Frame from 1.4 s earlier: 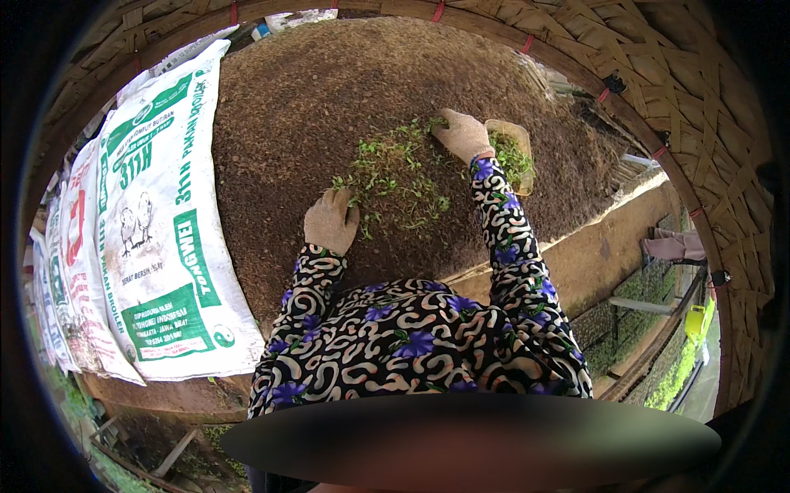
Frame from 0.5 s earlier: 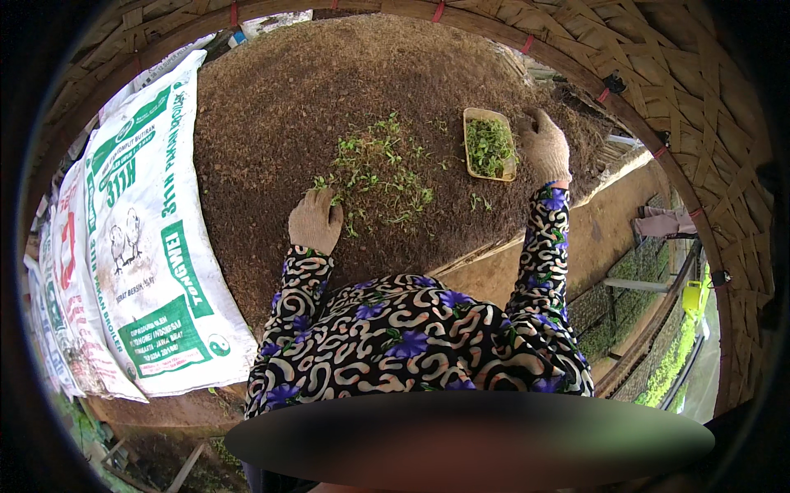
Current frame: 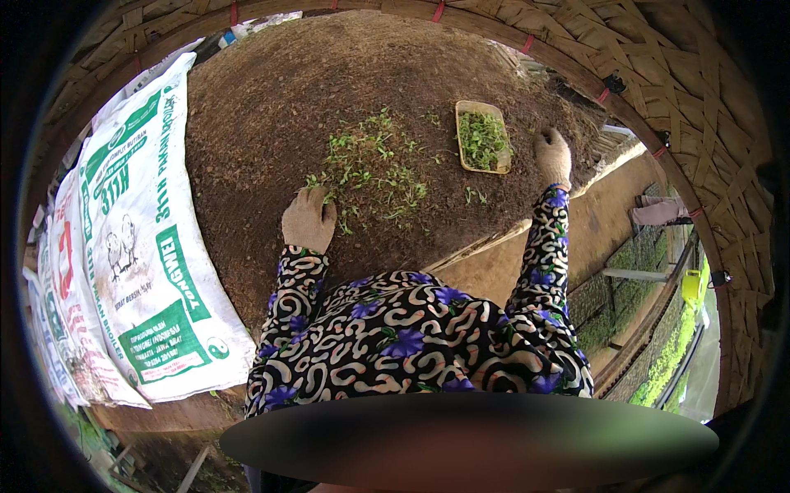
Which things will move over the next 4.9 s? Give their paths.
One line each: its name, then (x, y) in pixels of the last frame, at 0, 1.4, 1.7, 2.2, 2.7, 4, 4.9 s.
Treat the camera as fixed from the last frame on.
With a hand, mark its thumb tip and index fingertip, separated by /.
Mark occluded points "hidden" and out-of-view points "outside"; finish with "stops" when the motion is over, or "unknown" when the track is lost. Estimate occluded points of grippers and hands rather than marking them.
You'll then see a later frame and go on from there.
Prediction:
bunch of green seedlings: hidden hidden hidden (411, 157) (411, 172) (431, 136) (387, 134)
left hand: (328, 202)/(318, 188) (328, 202)/(318, 188) (330, 202)/(320, 188) (331, 202)/(322, 189) (331, 203)/(321, 189) (332, 202)/(323, 190) (348, 164)/(333, 144)
right hand: (536, 133)/(540, 130) (425, 174)/(430, 165) (419, 178)/(425, 164) (410, 165)/(416, 150) (409, 183)/(416, 163) (427, 144)/(430, 121) (385, 144)/(390, 125)

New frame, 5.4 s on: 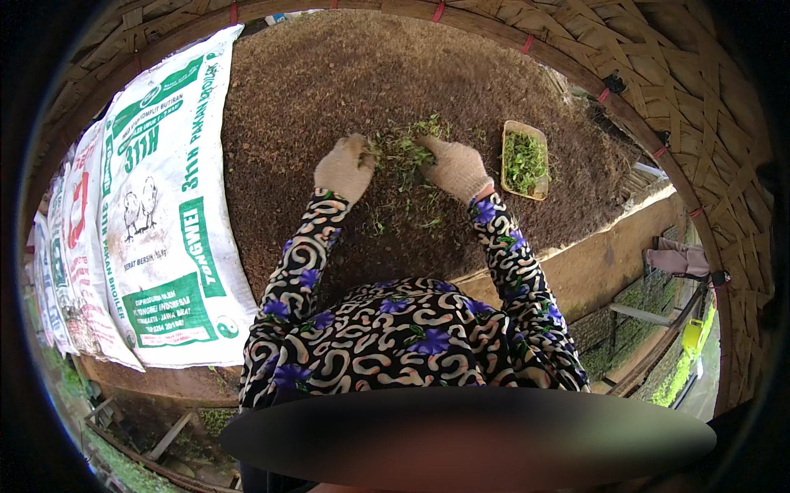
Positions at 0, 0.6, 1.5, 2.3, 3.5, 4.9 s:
bunch of green seedlings: (420, 154) (426, 154) (433, 127) (423, 119) (460, 125) (476, 168)
bunch of green seedlings: (370, 150) (411, 156) (350, 173) (397, 167) (394, 180) (356, 209)
left hand: (367, 152)/(360, 142) (409, 170)/(405, 143) (350, 180)/(337, 165) (393, 175)/(385, 153) (386, 188)/(381, 170) (363, 221)/(346, 196)
right hand: (424, 163)/(424, 141) (427, 165)/(428, 140) (427, 138)/(433, 124) (419, 125)/(427, 108) (448, 130)/(456, 115) (468, 175)/(479, 157)

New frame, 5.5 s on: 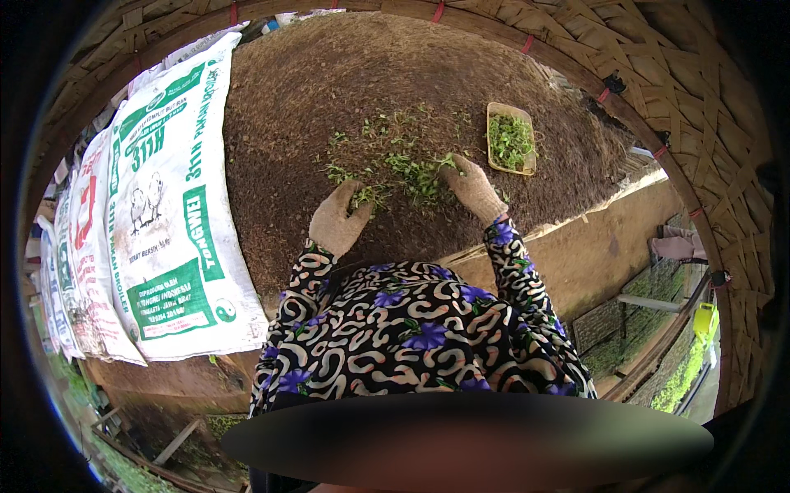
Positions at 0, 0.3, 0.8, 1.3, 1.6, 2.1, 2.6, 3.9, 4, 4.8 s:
bunch of green seedlings: (444, 164) (438, 154) (428, 176) (446, 160) (407, 180) (445, 178) (424, 165) (398, 163) (400, 161) (450, 132)
bunch of green seedlings: (363, 196) (364, 198) (362, 204) (357, 199) (377, 205) (359, 192) (370, 196) (376, 208) (375, 208) (404, 167)
left hand: (364, 207)/(355, 186) (369, 212)/(355, 187) (373, 216)/(357, 192) (366, 204)/(344, 188) (377, 218)/(365, 187) (362, 202)/(348, 178) (368, 205)/(360, 183) (373, 221)/(363, 188) (372, 222)/(362, 189) (402, 178)/(396, 151)
right hand: (443, 178)/(437, 155) (433, 163)/(425, 148) (427, 193)/(437, 162) (445, 172)/(449, 149) (416, 191)/(411, 167) (446, 187)/(452, 161) (422, 177)/(430, 152) (409, 173)/(404, 148) (409, 169)/(405, 146) (438, 138)/(447, 120)

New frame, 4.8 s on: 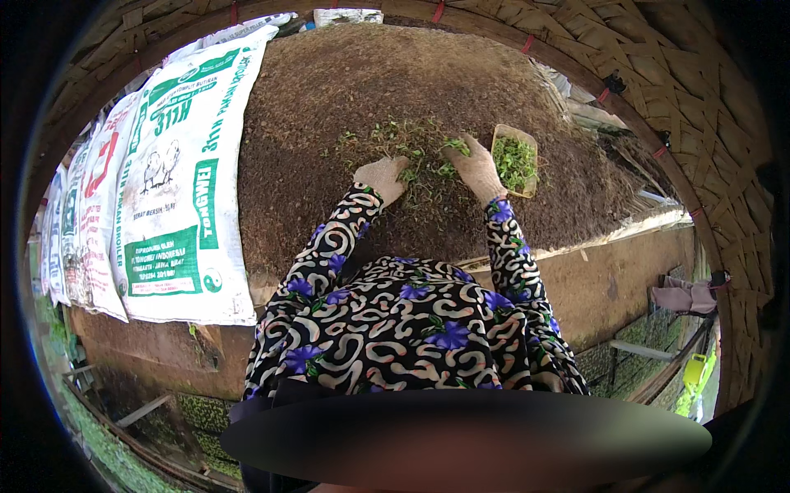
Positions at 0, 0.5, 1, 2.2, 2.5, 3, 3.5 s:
bunch of green seedlings: (456, 147) (444, 160) (418, 167) (432, 166) (418, 158) (416, 174) (543, 138)
bunch of green seedlings: (407, 175) (363, 175) (385, 173) (361, 175) (351, 188) (357, 199) (459, 137)
left hand: (403, 185)/(403, 160) (363, 179)/(356, 160) (379, 186)/(375, 161) (362, 184)/(352, 161) (355, 192)/(344, 173) (361, 205)/(351, 183) (464, 148)/(455, 129)
right hand: (444, 151)/(455, 136) (440, 167)/(447, 146) (421, 176)/(424, 155) (428, 175)/(435, 156) (419, 165)/(418, 144) (411, 187)/(410, 163) (530, 143)/(542, 127)

